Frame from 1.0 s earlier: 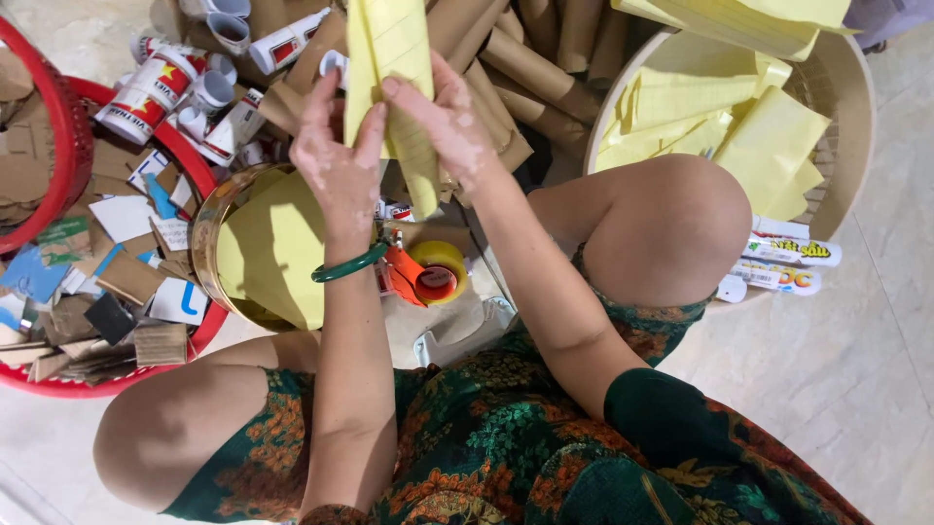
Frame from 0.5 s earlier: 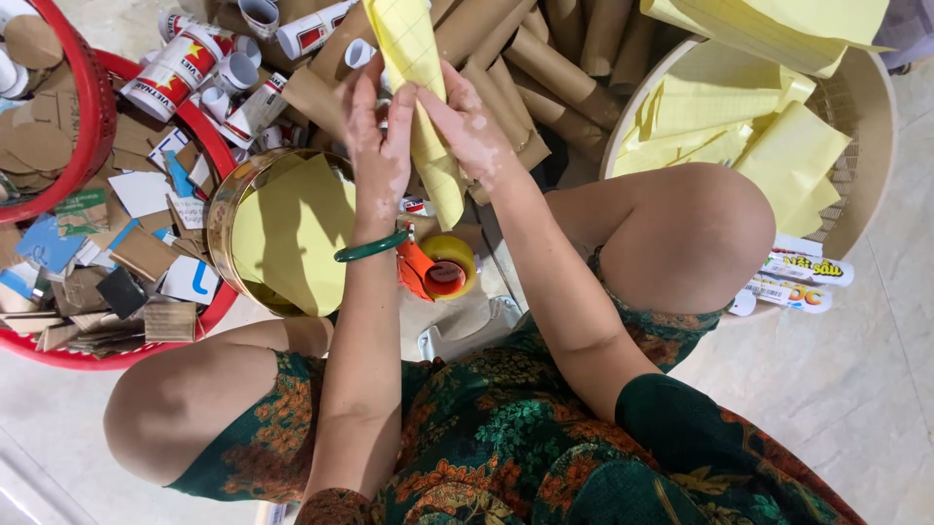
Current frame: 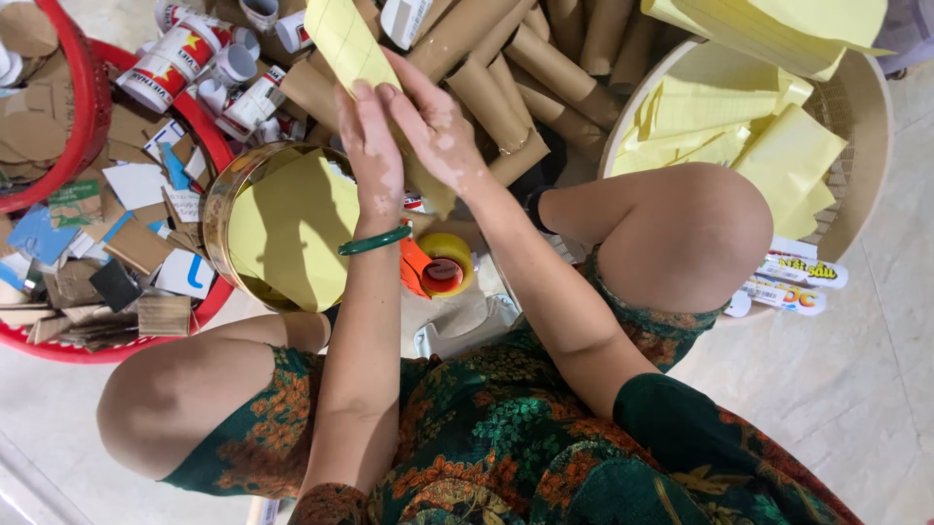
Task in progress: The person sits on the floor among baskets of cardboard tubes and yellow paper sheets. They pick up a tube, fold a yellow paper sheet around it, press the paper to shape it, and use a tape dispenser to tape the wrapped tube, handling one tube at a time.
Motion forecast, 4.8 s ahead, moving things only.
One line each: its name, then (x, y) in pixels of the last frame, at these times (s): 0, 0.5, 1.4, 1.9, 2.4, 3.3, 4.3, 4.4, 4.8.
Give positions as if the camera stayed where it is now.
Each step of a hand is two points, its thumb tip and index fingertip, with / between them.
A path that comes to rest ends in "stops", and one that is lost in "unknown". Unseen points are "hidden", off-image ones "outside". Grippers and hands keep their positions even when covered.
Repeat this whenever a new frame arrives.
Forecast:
yellow paper sheet: (372, 85) (356, 132) (294, 122) (256, 136) (196, 184) (268, 121) (393, 155) (396, 158) (387, 157)
brown cardboard tube: (314, 93) (314, 93) (314, 93) (314, 93) (350, 126) (357, 158) (403, 172) stops
left hand: (364, 88)/(352, 65) (293, 91)/(324, 96) (272, 100)/(296, 97) (248, 109)/(269, 120) (198, 151)/(211, 151) (309, 106)/(280, 95) (405, 162)/(384, 136) stops
right hand: (391, 97)/(380, 51) (406, 113)/(387, 84) (359, 132)/(369, 117) (344, 149)/(339, 133) (383, 180)/(397, 127) (340, 188)/(316, 100) (385, 166)/(376, 128) (394, 169)/(379, 136) (398, 170)/(377, 133)

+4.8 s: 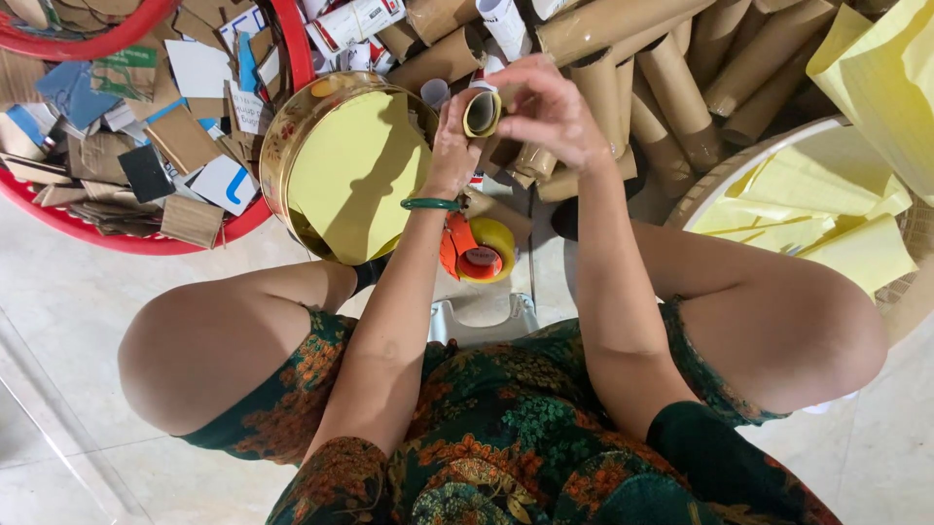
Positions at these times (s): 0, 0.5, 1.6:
right hand: (497, 133)/(492, 87) (494, 117)/(496, 102) (483, 132)/(493, 130)

